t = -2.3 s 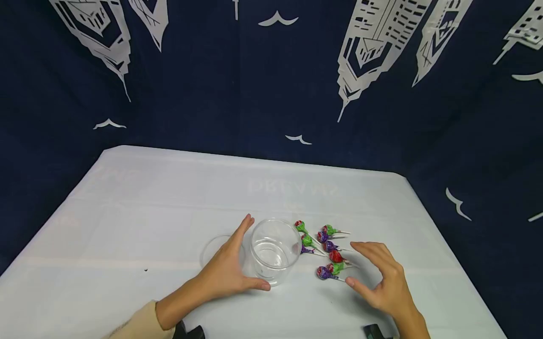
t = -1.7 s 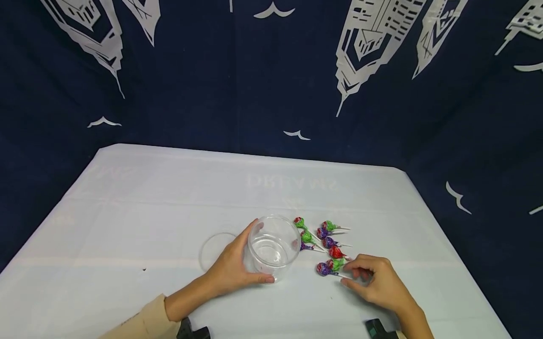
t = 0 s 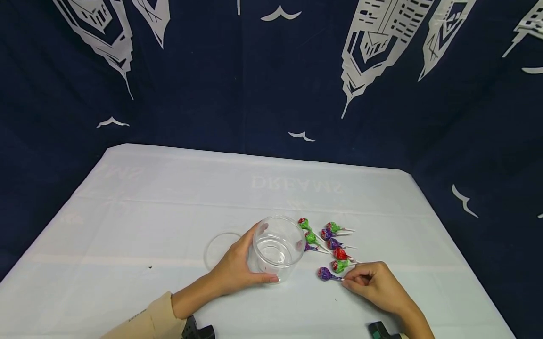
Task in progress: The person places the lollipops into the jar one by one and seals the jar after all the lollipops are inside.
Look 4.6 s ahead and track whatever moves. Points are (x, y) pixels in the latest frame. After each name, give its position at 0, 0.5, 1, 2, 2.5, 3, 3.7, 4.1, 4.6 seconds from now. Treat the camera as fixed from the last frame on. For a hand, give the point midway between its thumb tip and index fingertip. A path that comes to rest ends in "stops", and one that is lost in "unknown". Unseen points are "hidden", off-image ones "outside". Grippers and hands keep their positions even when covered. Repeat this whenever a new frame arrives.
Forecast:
purple lollipop: (326, 274) (328, 273) (332, 268) (330, 245) (314, 238) (303, 235) (288, 239) (272, 257) (272, 257)
right hand: (349, 283) (353, 282) (357, 275) (356, 250) (341, 242) (330, 237) (314, 238) (314, 237) (332, 243)

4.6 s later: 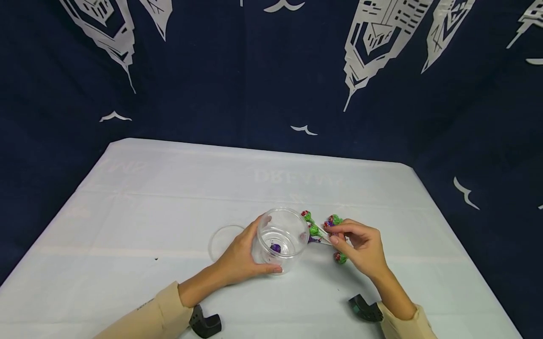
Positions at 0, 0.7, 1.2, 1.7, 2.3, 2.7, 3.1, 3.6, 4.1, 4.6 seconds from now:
green lollipop: (340, 257) (340, 257) (340, 257) (343, 256) (343, 256) (343, 256) (342, 256) (344, 252) (343, 245) (336, 238)
right hand: (335, 235) (361, 239) (360, 255) (360, 259) (361, 259) (360, 260) (360, 259) (362, 255) (362, 250) (356, 243)

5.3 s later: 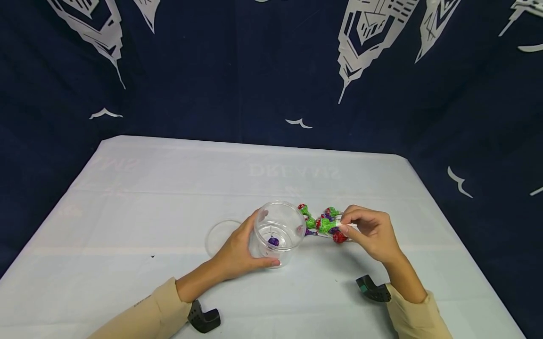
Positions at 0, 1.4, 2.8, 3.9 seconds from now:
green lollipop: (326, 225) (287, 230) (282, 244) (282, 244)
right hand: (345, 228) (311, 223) (342, 234) (364, 239)

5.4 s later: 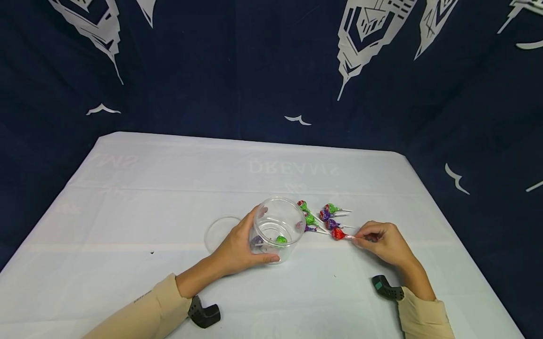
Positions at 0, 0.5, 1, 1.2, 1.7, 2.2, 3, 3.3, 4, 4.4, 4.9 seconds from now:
red lollipop: (339, 234) (339, 232) (334, 225) (335, 221) (329, 214) (317, 211) (297, 212) (290, 211) (268, 224) stops
right hand: (361, 241) (361, 240) (356, 234) (356, 229) (352, 220) (340, 215) (319, 212) (312, 211) (321, 216) (328, 223) (339, 228)

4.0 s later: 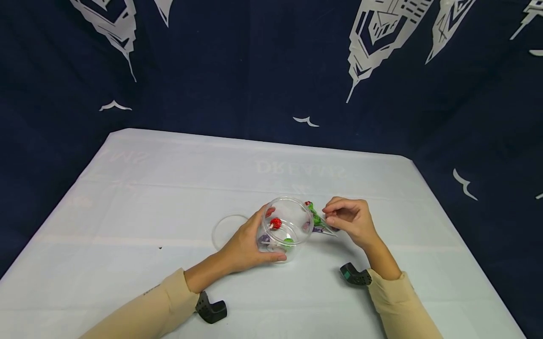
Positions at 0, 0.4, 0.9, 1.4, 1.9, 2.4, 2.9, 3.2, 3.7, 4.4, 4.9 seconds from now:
right hand: (330, 217) (336, 224) (347, 229) (359, 226) (367, 225) (358, 228) (354, 228) (355, 229) (354, 230) (354, 233) (357, 234)

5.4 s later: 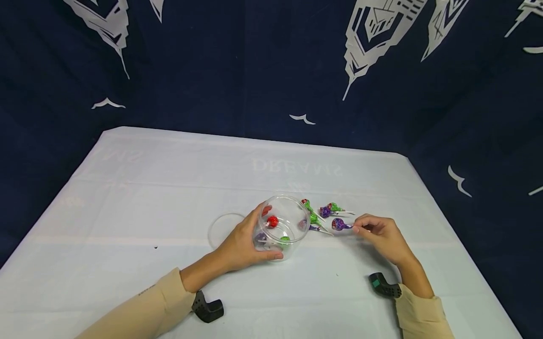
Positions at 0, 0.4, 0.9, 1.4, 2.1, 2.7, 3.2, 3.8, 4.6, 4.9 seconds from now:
purple lollipop: (339, 224) (338, 222) (338, 217) (332, 211) (325, 206) (311, 201) (298, 201) (284, 225) stops
right hand: (359, 229) (359, 227) (357, 223) (353, 218) (345, 210) (332, 205) (320, 202) (315, 201) (327, 207) (329, 211)

